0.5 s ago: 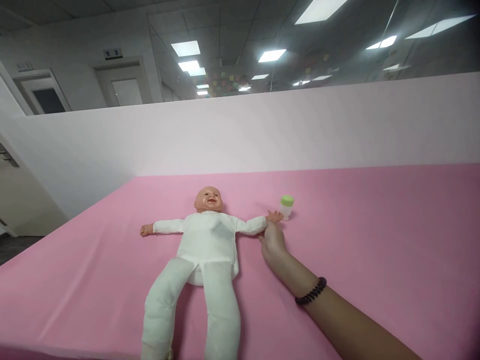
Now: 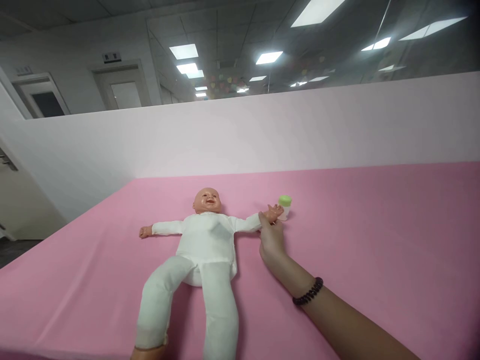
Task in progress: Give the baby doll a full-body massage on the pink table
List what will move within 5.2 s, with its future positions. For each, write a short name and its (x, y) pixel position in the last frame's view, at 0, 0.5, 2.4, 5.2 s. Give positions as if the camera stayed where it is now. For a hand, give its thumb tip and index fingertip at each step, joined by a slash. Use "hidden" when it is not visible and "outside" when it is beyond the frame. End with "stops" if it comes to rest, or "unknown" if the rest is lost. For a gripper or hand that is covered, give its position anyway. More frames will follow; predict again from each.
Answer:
right hand: (261, 212)/(269, 207) (235, 230)/(226, 218) (234, 229)/(236, 213) unknown

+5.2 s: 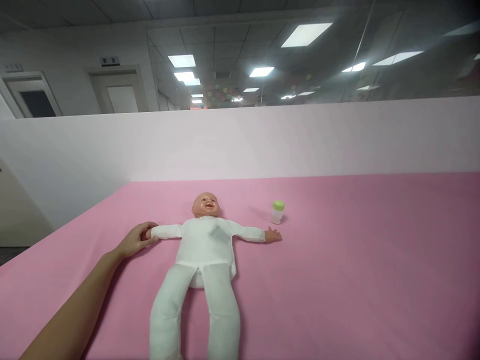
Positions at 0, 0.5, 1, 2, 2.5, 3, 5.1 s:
left hand: (158, 236)/(159, 226) (162, 217)/(156, 211) (193, 227)/(195, 216) (161, 215)/(163, 215) (162, 217)/(162, 220) (186, 231)/(189, 218) (184, 230)/(189, 218)

